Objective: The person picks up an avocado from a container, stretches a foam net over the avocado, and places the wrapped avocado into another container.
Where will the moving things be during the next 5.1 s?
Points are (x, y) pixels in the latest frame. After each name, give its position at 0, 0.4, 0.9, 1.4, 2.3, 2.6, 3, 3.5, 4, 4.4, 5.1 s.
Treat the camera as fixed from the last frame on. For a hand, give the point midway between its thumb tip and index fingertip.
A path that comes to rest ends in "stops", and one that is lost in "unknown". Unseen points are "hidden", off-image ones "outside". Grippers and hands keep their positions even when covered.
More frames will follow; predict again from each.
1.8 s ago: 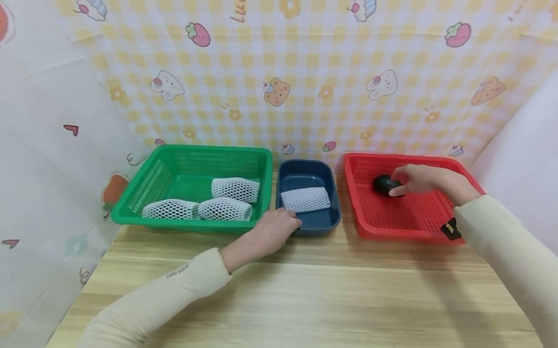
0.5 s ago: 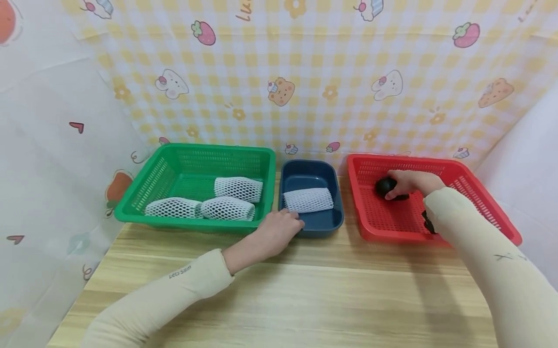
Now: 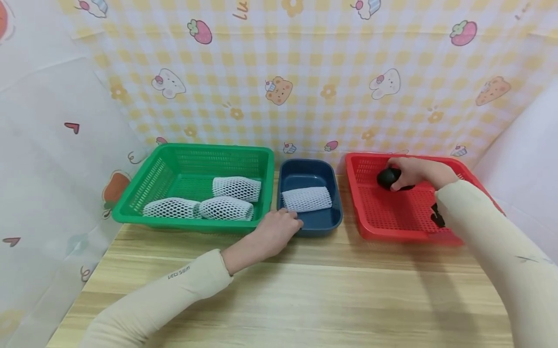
dark avocado: (392, 178) (383, 175) (369, 187) (351, 219) (334, 267) stops
white foam net sleeve: (307, 199) (307, 199) (307, 199) (307, 199) (307, 199) (307, 199) (307, 199) (307, 199) (307, 199) (314, 202) (315, 208)
left hand: (291, 230) (292, 230) (292, 231) (292, 231) (292, 232) (292, 230) (305, 219) (319, 208) (322, 198) (314, 198) (313, 202)
right hand: (388, 179) (380, 181) (364, 194) (344, 225) (329, 269) stops

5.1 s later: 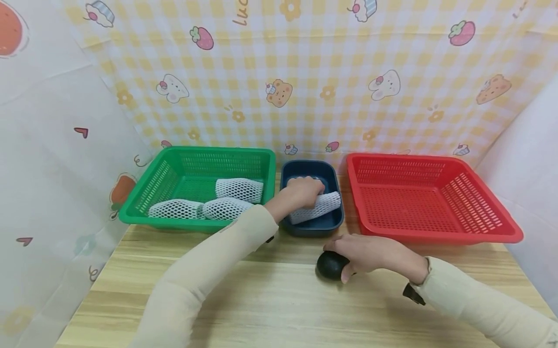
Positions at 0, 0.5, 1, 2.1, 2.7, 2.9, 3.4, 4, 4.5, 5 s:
white foam net sleeve: (315, 208) (321, 212) (302, 221) (288, 228) (294, 216) (299, 214) (309, 218) (304, 212) (292, 213) (296, 211)
left hand: (315, 202) (322, 205) (304, 213) (291, 218) (295, 207) (299, 205) (292, 204) (277, 207) (265, 187) (266, 196)
right hand: (331, 269) (332, 269) (331, 269) (326, 264) (326, 225) (323, 228) (333, 221) (332, 221) (322, 252) (327, 234)

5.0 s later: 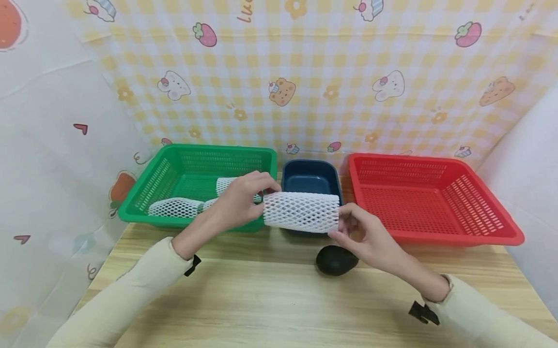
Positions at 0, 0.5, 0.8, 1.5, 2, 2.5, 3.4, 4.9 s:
dark avocado: (336, 260) (336, 260) (334, 262) (334, 260) (343, 247) (353, 237) (351, 225) (340, 227)
white foam net sleeve: (302, 212) (299, 213) (299, 215) (297, 217) (296, 216) (294, 216) (297, 220) (304, 223)
left hand: (269, 196) (269, 199) (270, 202) (269, 204) (267, 204) (267, 206) (268, 209) (280, 203)
right hand: (330, 235) (326, 265) (327, 264) (328, 264) (337, 254) (348, 242) (346, 228) (333, 231)

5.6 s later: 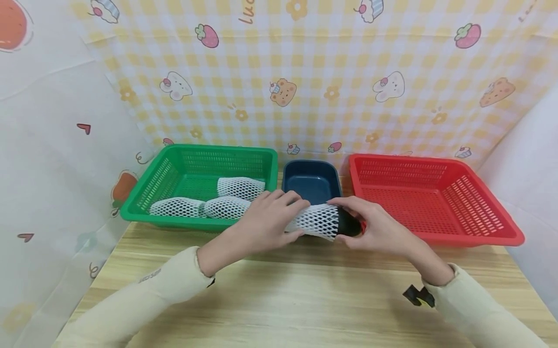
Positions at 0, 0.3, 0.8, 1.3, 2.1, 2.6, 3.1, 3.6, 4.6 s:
dark avocado: (338, 221) (336, 221) (333, 222) (329, 221) (327, 219) (322, 220) (317, 222) (314, 223) (308, 219)

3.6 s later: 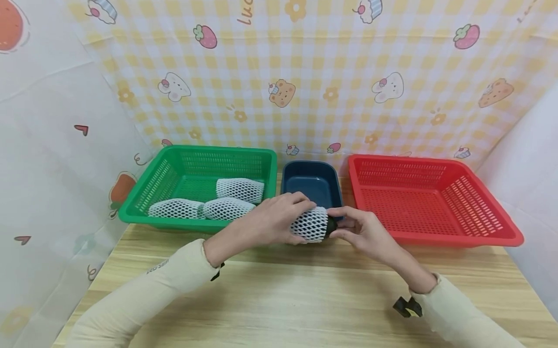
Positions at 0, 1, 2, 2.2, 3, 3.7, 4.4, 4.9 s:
dark avocado: (313, 224) (308, 220) (306, 223) (306, 223) (303, 223) (306, 226) (301, 222) (301, 221)
right hand: (327, 228) (323, 226) (319, 230) (318, 230) (320, 231) (308, 223) (319, 220) (319, 228)

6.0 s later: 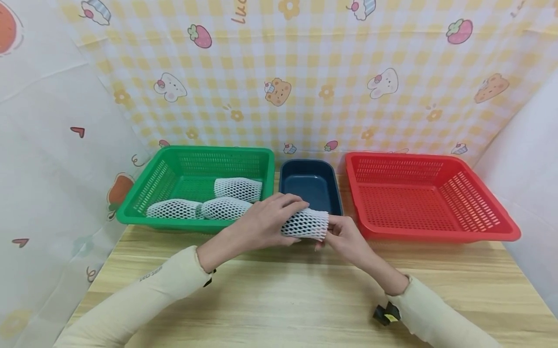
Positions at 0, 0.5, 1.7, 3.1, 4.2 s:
dark avocado: (299, 222) (285, 214) (223, 177) (194, 177) (208, 184)
white foam net sleeve: (302, 223) (288, 215) (226, 177) (196, 177) (208, 184)
left hand: (300, 226) (288, 218) (225, 180) (192, 178) (209, 198)
right hand: (308, 227) (325, 223) (367, 233) stops

